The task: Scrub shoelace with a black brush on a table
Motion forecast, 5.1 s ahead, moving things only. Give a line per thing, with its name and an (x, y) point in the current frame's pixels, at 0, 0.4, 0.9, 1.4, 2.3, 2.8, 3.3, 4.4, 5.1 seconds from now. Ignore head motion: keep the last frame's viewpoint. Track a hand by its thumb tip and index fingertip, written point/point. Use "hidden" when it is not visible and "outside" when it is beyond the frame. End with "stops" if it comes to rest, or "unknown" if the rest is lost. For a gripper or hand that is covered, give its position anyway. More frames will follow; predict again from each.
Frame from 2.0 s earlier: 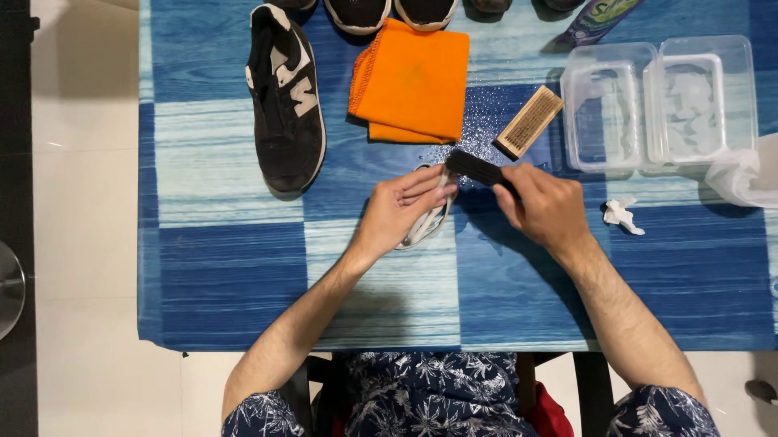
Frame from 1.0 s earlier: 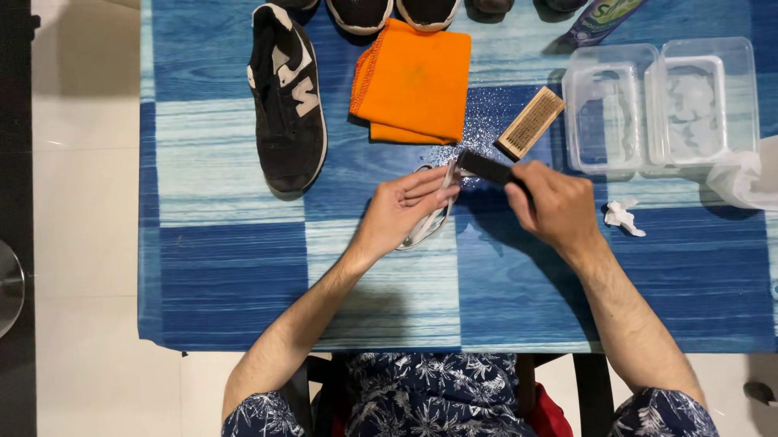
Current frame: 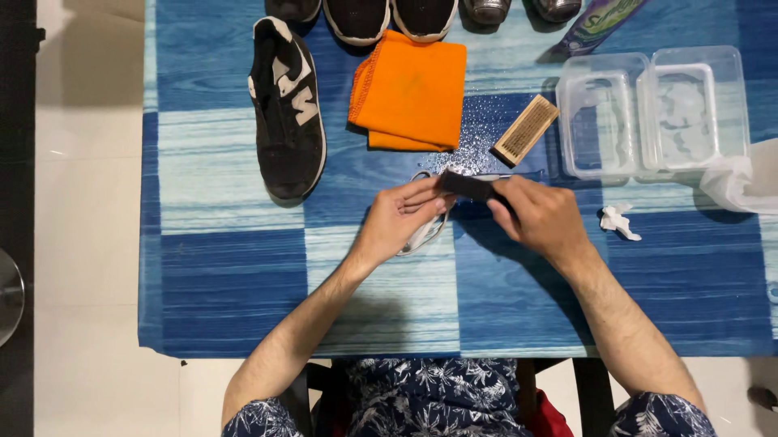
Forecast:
black scrubbing brush: (480, 191) (485, 176) (492, 184) (487, 176) (485, 184) (502, 165) (496, 177) (487, 186) (481, 193)
right hand: (492, 201)/(496, 188) (492, 189)/(499, 176) (501, 197)/(505, 182) (493, 190)/(501, 175) (489, 196)/(493, 184) (506, 180)/(513, 168) (504, 191)/(509, 181) (492, 199)/(498, 186) (492, 204)/(493, 192)

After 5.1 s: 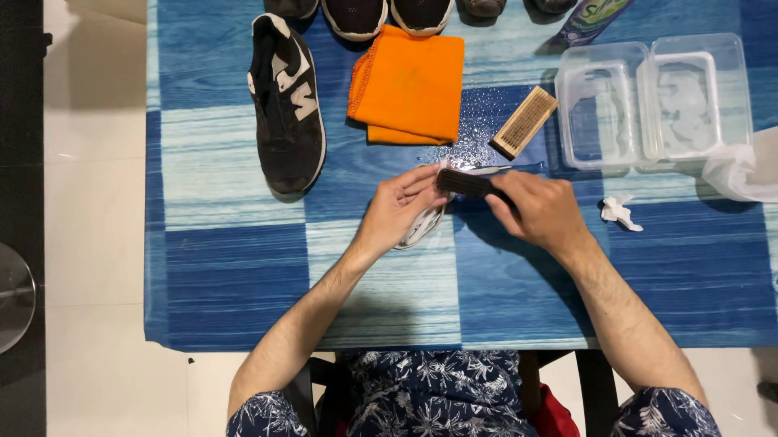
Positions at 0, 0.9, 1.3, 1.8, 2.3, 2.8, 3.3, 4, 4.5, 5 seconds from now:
black scrubbing brush: (479, 186) (479, 185) (480, 178) (479, 186) (488, 178) (482, 173) (482, 181) (478, 180) (484, 184) (487, 170)

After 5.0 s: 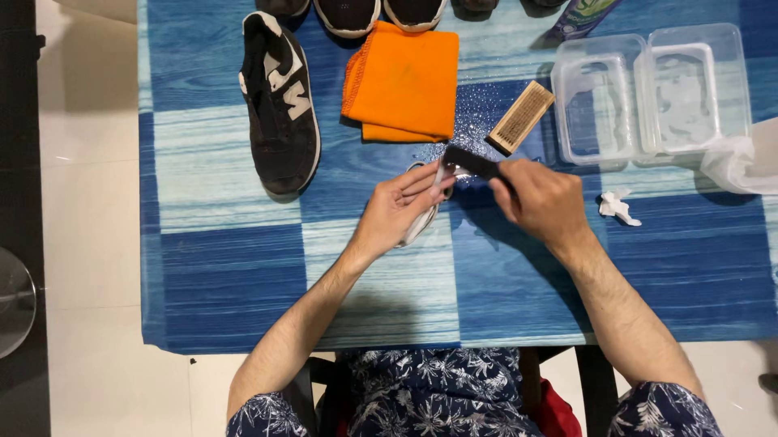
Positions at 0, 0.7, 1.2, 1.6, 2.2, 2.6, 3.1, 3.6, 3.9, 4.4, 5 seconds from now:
black scrubbing brush: (485, 168) (487, 178) (478, 173) (489, 169) (484, 168) (499, 164) (512, 162) (582, 141) (708, 122) (710, 115) (713, 116)
white shoelace: (425, 217) (423, 218) (424, 219) (424, 218) (425, 219) (419, 217) (423, 217) (434, 208) (445, 198) (457, 199) (455, 195)
left hand: (440, 191)/(444, 159) (441, 193)/(444, 159) (440, 195)/(442, 160) (442, 194)/(444, 158) (442, 197)/(444, 164) (434, 187)/(438, 179) (445, 190)/(448, 174) (462, 171)/(465, 152) (475, 161)/(478, 143) (500, 164)/(498, 139) (484, 163)/(490, 133)
right hand: (491, 181)/(499, 171) (497, 192)/(502, 177) (488, 187)/(493, 172) (495, 186)/(503, 171) (489, 182)/(496, 171) (508, 177)/(511, 172) (531, 171)/(523, 172) (603, 152)/(583, 166) (731, 140)/(708, 144) (712, 130)/(729, 124) (718, 123)/(735, 119)

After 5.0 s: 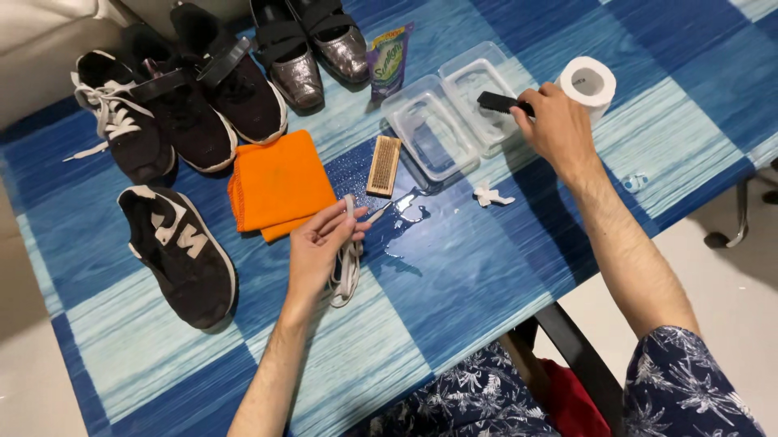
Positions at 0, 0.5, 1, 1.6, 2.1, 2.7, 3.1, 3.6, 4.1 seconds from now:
black scrubbing brush: (509, 106) (506, 81) (497, 86) (498, 91) (500, 92) (501, 87) (505, 81) (514, 95) (518, 104)
left hand: (354, 222)/(351, 197) (358, 223)/(358, 200) (358, 221)/(358, 201) (361, 225)/(362, 202) stops
right hand: (515, 109)/(524, 101) (507, 84)/(516, 82) (500, 88)/(510, 88) (502, 94)/(512, 96) (504, 95)/(514, 96) (505, 88)/(515, 91) (513, 82)/(519, 89) (521, 104)/(525, 96) (520, 113)/(531, 105)

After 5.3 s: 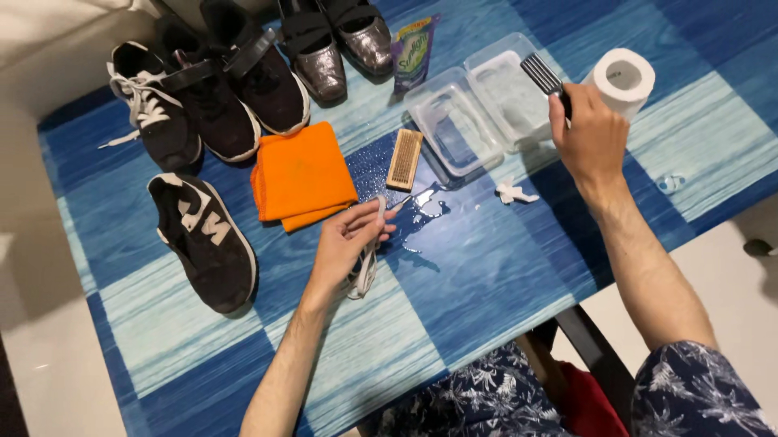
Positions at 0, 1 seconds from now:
black scrubbing brush: (551, 83) (503, 117)
right hand: (556, 97)/(565, 91) (508, 132)/(514, 124)

